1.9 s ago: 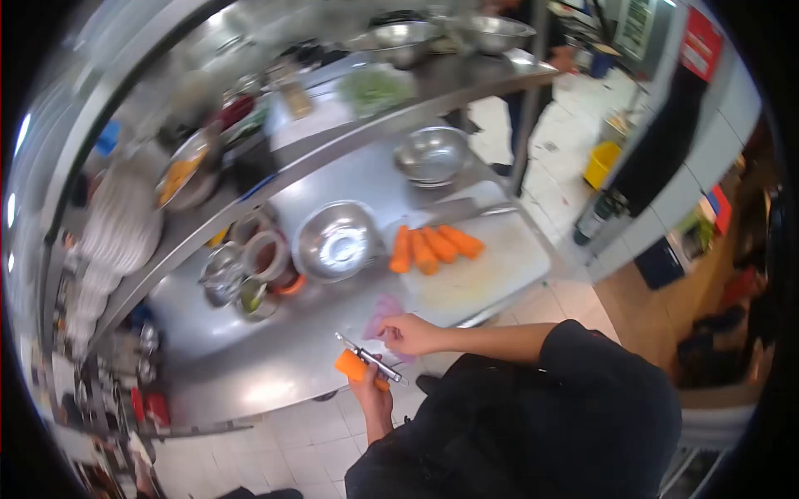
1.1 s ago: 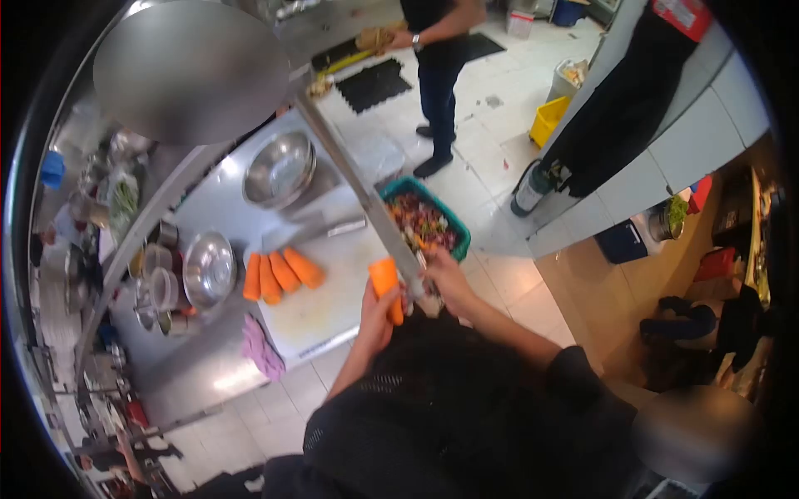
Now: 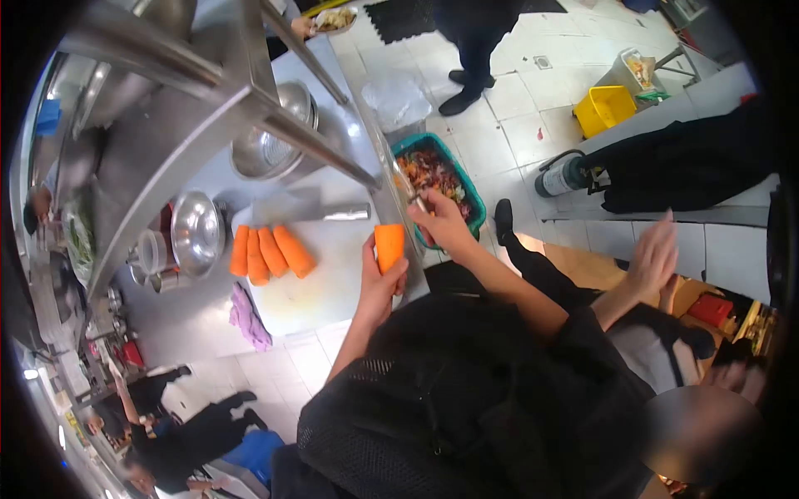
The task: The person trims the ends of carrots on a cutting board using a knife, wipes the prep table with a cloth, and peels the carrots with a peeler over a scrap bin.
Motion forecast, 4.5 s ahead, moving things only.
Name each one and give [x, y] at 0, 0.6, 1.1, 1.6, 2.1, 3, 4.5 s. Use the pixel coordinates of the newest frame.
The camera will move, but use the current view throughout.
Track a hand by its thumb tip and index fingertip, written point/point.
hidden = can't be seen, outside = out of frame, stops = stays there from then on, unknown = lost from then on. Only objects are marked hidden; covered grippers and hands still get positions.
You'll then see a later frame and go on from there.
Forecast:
orange carrot: [390, 249] [407, 253] [411, 267] [246, 314] [259, 308] stops
orange carrot: [240, 251] [240, 251] [240, 251] [240, 251] [240, 251] [317, 310] [458, 190]
metal vegetable peeler: [413, 196] [435, 223] [431, 214] [444, 251] [454, 238] [480, 182] [435, 162]
left hand: [405, 261]/[383, 231] [418, 274]/[400, 228] [414, 298]/[408, 252] [245, 320]/[237, 302] [230, 295]/[220, 280] [319, 336]/[310, 291] [479, 186]/[453, 191]
right hand: [410, 203]/[412, 204] [429, 231]/[431, 221] [424, 240]/[418, 219] [435, 236]/[432, 228] [445, 236]/[447, 232] [481, 169]/[470, 171] [434, 173]/[442, 178]

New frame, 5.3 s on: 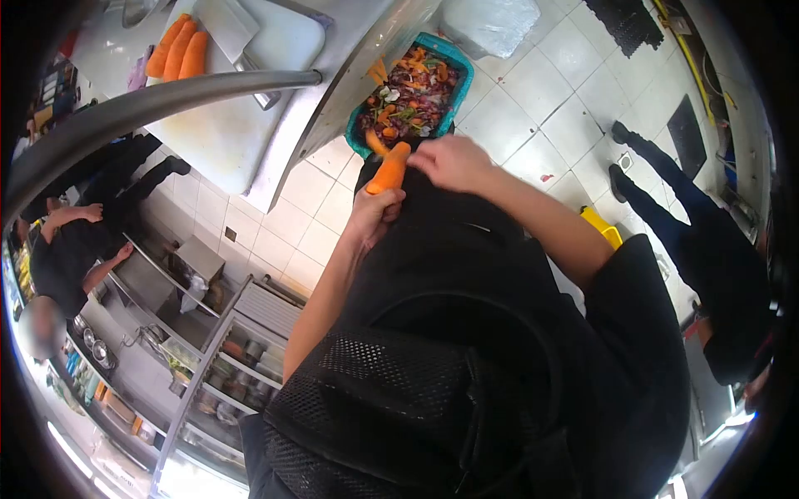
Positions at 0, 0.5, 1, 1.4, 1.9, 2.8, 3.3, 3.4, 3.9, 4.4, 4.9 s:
metal vegetable peeler: [417, 132] [421, 140] [407, 122] [400, 185] [400, 183] [404, 143] [406, 123] [410, 121] [399, 182] hidden hidden
left hand: [405, 193]/[398, 181] [402, 203]/[394, 186] [411, 193]/[394, 164] [403, 191]/[398, 186] [406, 193]/[397, 176] [400, 199]/[392, 185] [401, 195]/[378, 166] [405, 194]/[385, 168] [402, 191]/[395, 192] [399, 191]/[389, 178] [394, 195]/[390, 185]
right hand: [414, 157]/[426, 157] [428, 138]/[445, 140] [393, 124]/[392, 137] [408, 184]/[423, 183] [407, 174]/[421, 173] [404, 171]/[414, 171] [385, 131]/[392, 139] [387, 133]/[396, 138] [410, 181]/[414, 179] [403, 170]/[414, 171] [411, 152]/[420, 154]

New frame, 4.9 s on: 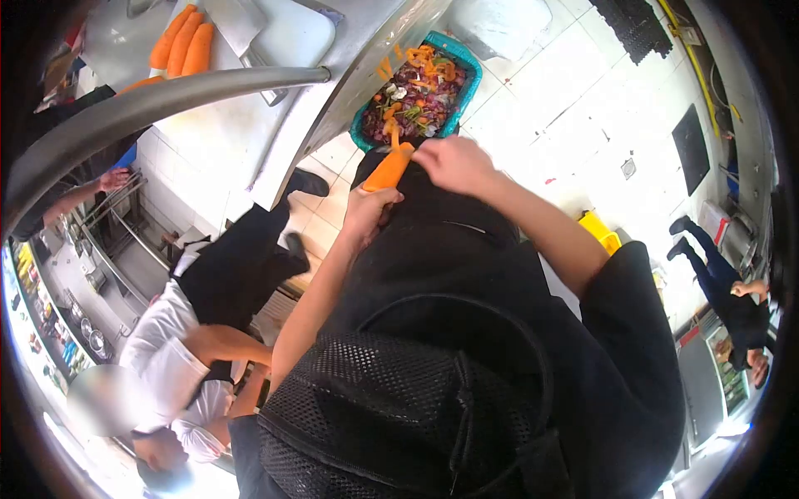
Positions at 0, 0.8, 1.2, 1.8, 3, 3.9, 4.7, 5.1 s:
metal vegetable peeler: hidden [402, 133] [390, 130] [419, 136] [402, 123] [427, 131] hidden hidden
left hand: [400, 196]/[396, 186] [396, 198]/[376, 172] [399, 190]/[388, 180] [397, 191]/[391, 185] [398, 193]/[372, 163] [401, 194]/[392, 183] [400, 186]/[394, 178] [400, 188]/[388, 177]
right hand: [418, 154]/[428, 156] [387, 133]/[391, 143] [386, 133]/[396, 153] [425, 139]/[436, 145] [385, 132]/[392, 140] [426, 128]/[438, 137] [416, 160]/[428, 161] [400, 175]/[411, 175]

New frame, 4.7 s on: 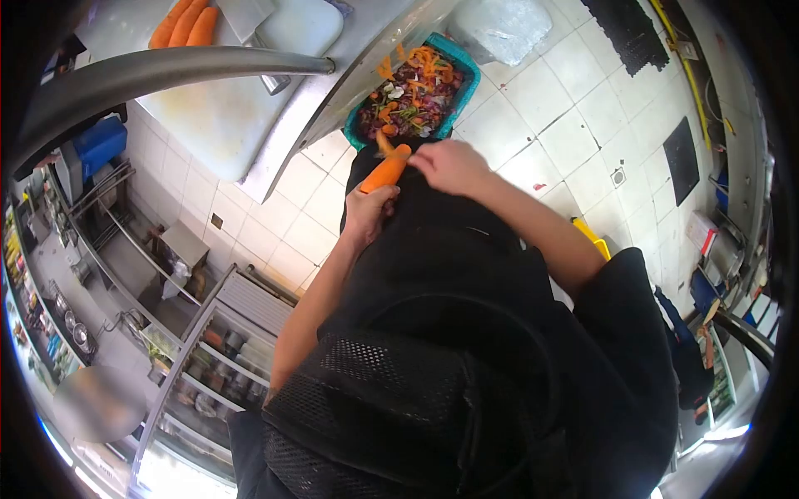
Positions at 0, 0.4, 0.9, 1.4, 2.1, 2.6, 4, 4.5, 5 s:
orange carrot: [386, 170] [382, 169] [389, 172] [388, 175] [381, 179] [381, 168] [383, 194] [392, 190] [388, 190]
metal vegetable peeler: hidden hidden [404, 121] [414, 128] [423, 135] [415, 134] [387, 180] [386, 138] [396, 175]
left hand: [397, 184]/[391, 176] [397, 186]/[385, 174] [401, 189]/[375, 158] [397, 194]/[391, 189] [395, 201]/[386, 190] [385, 176]/[369, 156] [399, 204]/[395, 186] [403, 198]/[395, 170] [404, 196]/[398, 185]
right hand: [415, 158]/[426, 160] [398, 172]/[409, 173] [386, 127]/[396, 136] [408, 177]/[419, 179] [428, 134]/[439, 140] [396, 142]/[403, 148] [402, 184]/[418, 180] [396, 143]/[397, 163] [407, 168]/[420, 168]

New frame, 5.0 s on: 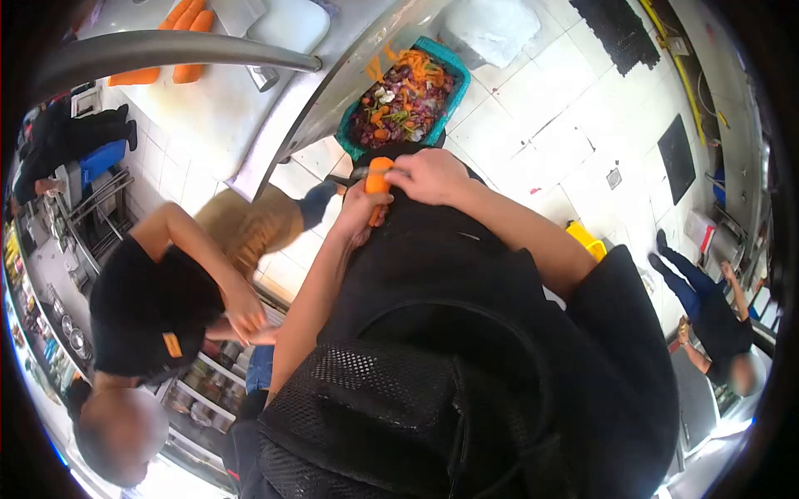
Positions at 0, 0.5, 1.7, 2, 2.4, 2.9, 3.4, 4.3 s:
orange carrot: [377, 187] [377, 181] [328, 182] [155, 142] [139, 99] [147, 93] stops
orange carrot: [176, 12] [176, 12] [176, 12] [176, 12] [176, 12] [178, 15] [108, 24] [179, 240]
metal vegetable peeler: [385, 172] [413, 130] [431, 114] [426, 141] [382, 156] [382, 163] hidden hidden
left hand: [392, 192]/[386, 182] [381, 199]/[365, 181] [336, 195]/[315, 162] [162, 154]/[149, 131] [131, 103]/[126, 88] [155, 31]/[159, 21] [94, 69]/[86, 51] [169, 256]/[176, 246]
right hand: [395, 165]/[408, 165] [418, 130]/[429, 139] [429, 113]/[443, 102] [429, 141]/[435, 138] [379, 167]/[390, 160] [373, 164]/[388, 159] [475, 145]/[473, 132] [308, 153]/[314, 144]

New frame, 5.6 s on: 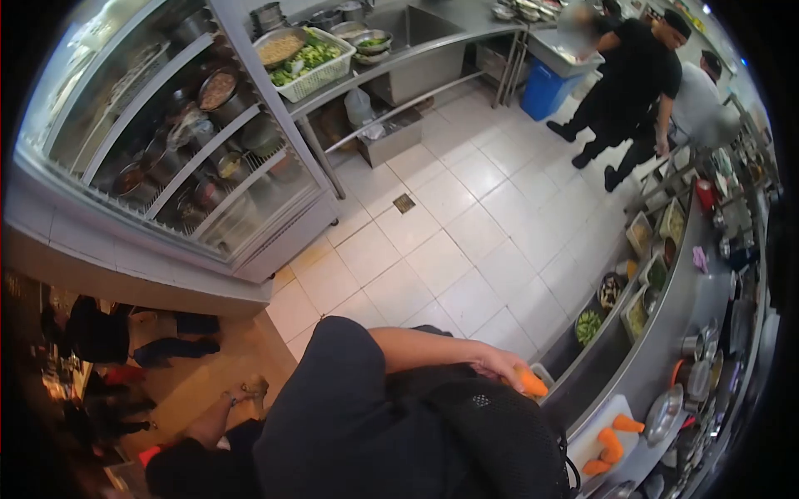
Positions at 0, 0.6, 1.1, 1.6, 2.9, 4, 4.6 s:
orange carrot: [529, 382] [537, 457] outside outside outside outside outside
metal vegetable peeler: hidden [471, 465] outside outside outside outside outside
left hand: [523, 389]/[535, 382] [528, 472]/[539, 463] outside outside outside outside outside
right hand: [509, 397]/[509, 399] [477, 466]/[462, 469] outside outside outside outside outside

